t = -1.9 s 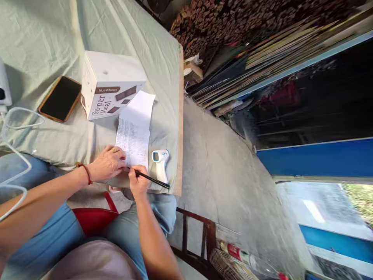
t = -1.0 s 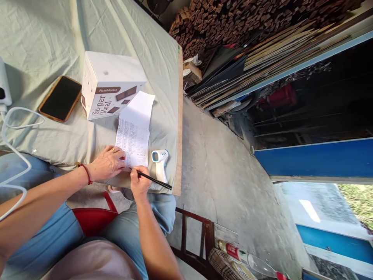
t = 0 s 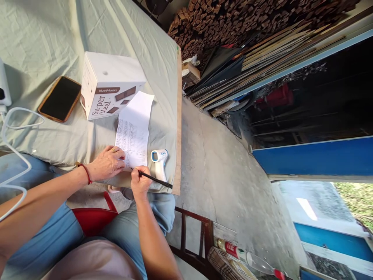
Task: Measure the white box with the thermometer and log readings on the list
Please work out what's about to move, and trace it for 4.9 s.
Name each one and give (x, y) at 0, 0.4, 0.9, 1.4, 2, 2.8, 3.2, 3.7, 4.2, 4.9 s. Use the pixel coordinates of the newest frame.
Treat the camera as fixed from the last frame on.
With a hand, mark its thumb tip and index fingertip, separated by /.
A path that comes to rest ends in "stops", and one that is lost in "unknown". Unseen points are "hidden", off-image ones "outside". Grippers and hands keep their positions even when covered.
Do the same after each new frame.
white Super Meal box: (110, 86) (110, 86) (109, 88) (111, 95) (109, 93) (110, 96) (106, 85) (112, 89) stops
black pen: (155, 180) (131, 149) (119, 136) (119, 136) (119, 136) (119, 136) (119, 136) (122, 137) (168, 172) (153, 178)
white and blue infrared thermometer: (159, 163) (159, 163) (155, 157) (139, 146) (115, 125) (138, 135) (156, 151) (162, 161) stops
left hand: (122, 169)/(121, 169) (113, 135)/(111, 132) (97, 114)/(85, 90) (98, 109)/(93, 102) (97, 108)/(95, 109) (98, 110)/(91, 99) (95, 108)/(81, 89) (99, 112)/(84, 88) (124, 159)/(126, 158) (124, 167)/(122, 170)
right hand: (135, 169)/(134, 172) (139, 147)/(137, 143) (149, 156)/(159, 148) (140, 150)/(131, 151) (117, 129)/(112, 134) (131, 140)/(135, 136) (150, 156)/(156, 153) (139, 147)/(138, 143) (146, 162)/(146, 163) (132, 169)/(131, 171)

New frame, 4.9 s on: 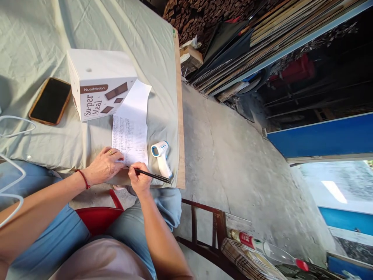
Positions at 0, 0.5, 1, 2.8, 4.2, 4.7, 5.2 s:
white Super Meal box: (100, 84) (100, 84) (100, 84) (99, 98) (100, 97) (109, 94) (112, 96)
black pen: (152, 175) (153, 175) (154, 177) (111, 139) (111, 139) (111, 139) (114, 141)
white and blue infrared thermometer: (162, 157) (162, 157) (162, 157) (136, 144) (123, 132) (157, 150) (162, 154)
left hand: (122, 166)/(121, 169) (122, 167)/(121, 170) (122, 166)/(120, 169) (87, 112)/(86, 111) (89, 111)/(87, 106) (93, 117)/(76, 92) (91, 120)/(80, 98)
right hand: (131, 168)/(130, 170) (132, 168)/(132, 170) (133, 168)/(133, 170) (135, 147)/(133, 151) (117, 140)/(121, 133) (154, 155)/(163, 150) (129, 143)/(126, 140)

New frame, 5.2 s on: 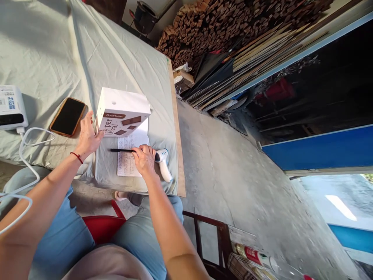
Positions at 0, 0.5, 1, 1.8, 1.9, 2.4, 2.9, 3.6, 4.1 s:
black pen: (124, 150) (157, 182) (159, 181) (159, 182) (159, 182) (161, 184) stops
left hand: (102, 132)/(95, 114) (124, 176)/(123, 178) (124, 175)/(126, 177) (124, 175)/(126, 177) (124, 175)/(127, 177) (124, 175)/(125, 177) (124, 175)/(126, 177) (124, 176)/(124, 178) (127, 176)/(122, 177)
right hand: (134, 152)/(131, 150) (142, 175)/(140, 174) (138, 176)/(137, 179) (138, 176)/(138, 179) (138, 176)/(138, 179) (141, 176)/(140, 179) (139, 176)/(139, 179) (140, 176)/(140, 179) (145, 173)/(143, 172)

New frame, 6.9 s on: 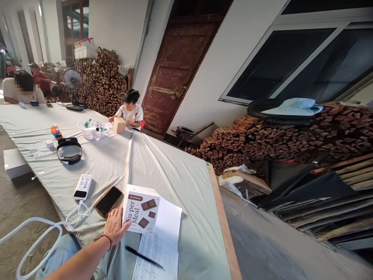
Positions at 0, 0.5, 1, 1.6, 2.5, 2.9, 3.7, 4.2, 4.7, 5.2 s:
white and blue infrared thermometer: hidden hidden (166, 251) (155, 222) (152, 218) (153, 219) (150, 219) (152, 219) (157, 222) (175, 248)

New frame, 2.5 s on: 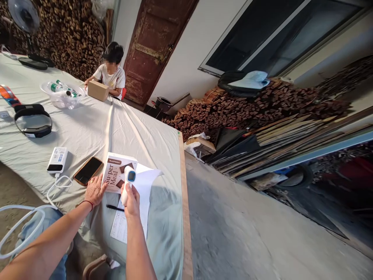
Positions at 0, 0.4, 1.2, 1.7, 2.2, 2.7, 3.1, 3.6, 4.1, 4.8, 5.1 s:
black pen: (117, 208) (117, 208) (117, 208) (117, 208) (117, 208) (117, 208) (117, 208) (117, 208) (139, 216) (137, 217) (135, 217)
white and blue infrared thermometer: (128, 182) (129, 183) (126, 183) (127, 183) (132, 185) (146, 201) (158, 220) (163, 230) (162, 235) stops
right hand: (126, 184)/(123, 191) (127, 184)/(124, 191) (125, 185)/(121, 190) (126, 184)/(122, 190) (130, 185)/(125, 191) (143, 202)/(139, 207) (155, 224)/(154, 222) (153, 227)/(158, 221) (137, 223)/(136, 221) (132, 204)/(131, 199) (132, 203)/(131, 196)

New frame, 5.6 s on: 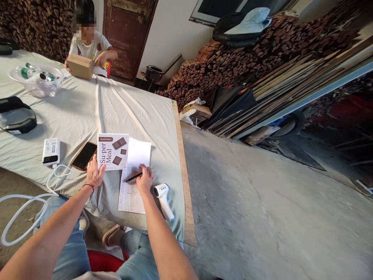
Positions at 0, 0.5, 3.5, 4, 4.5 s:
white Super Meal box: (113, 152) (111, 154) (153, 168) (127, 158) (130, 151)
black pen: (134, 177) (130, 181) (155, 198) (128, 175) (133, 191)
paper list sheet: (135, 174) (135, 174) (115, 196) (115, 197) (122, 195)
left hand: (104, 164)/(96, 154) (100, 165)/(96, 157) (113, 187)/(118, 179) (115, 188)/(119, 179) (117, 182)/(121, 176)
right hand: (139, 175)/(138, 167) (135, 175)/(135, 170) (151, 180)/(160, 171) (125, 168)/(131, 160) (135, 179)/(138, 172)

